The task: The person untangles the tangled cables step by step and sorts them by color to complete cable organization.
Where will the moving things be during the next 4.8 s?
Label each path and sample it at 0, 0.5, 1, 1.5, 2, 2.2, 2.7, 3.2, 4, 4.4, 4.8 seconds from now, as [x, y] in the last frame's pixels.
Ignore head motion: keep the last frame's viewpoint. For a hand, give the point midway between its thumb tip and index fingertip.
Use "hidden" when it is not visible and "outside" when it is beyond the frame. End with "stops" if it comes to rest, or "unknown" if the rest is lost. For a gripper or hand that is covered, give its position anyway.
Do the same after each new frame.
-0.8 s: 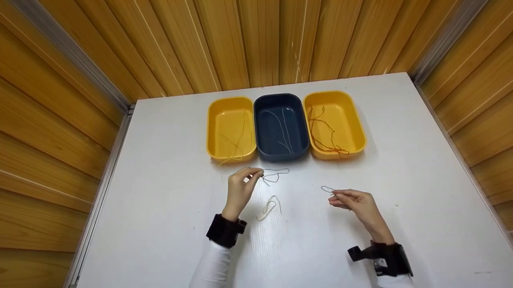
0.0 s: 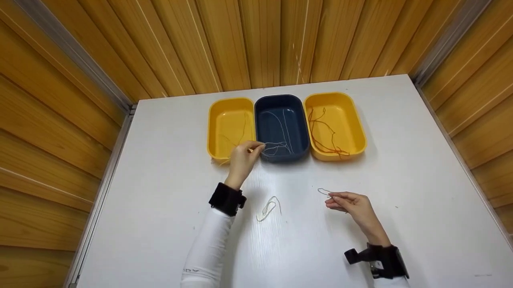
thin gray cable: [274, 147] [279, 133] [280, 139] [280, 148] stops
thin yellow cable: [269, 207] [269, 207] [269, 207] [269, 207] [269, 207] [269, 207] [270, 206] [272, 206] [241, 157] [238, 148] [238, 144]
left hand: [268, 148] [278, 135] [283, 141] [283, 147] [278, 171] [275, 188] [269, 210] [266, 210] [240, 157] [238, 146] [236, 143]

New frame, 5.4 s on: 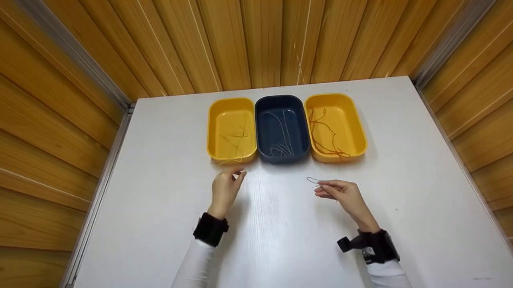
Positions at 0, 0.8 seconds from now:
thin gray cable: [314, 181] [299, 138]
left hand: [248, 174] [264, 198]
right hand: [325, 187] [308, 145]

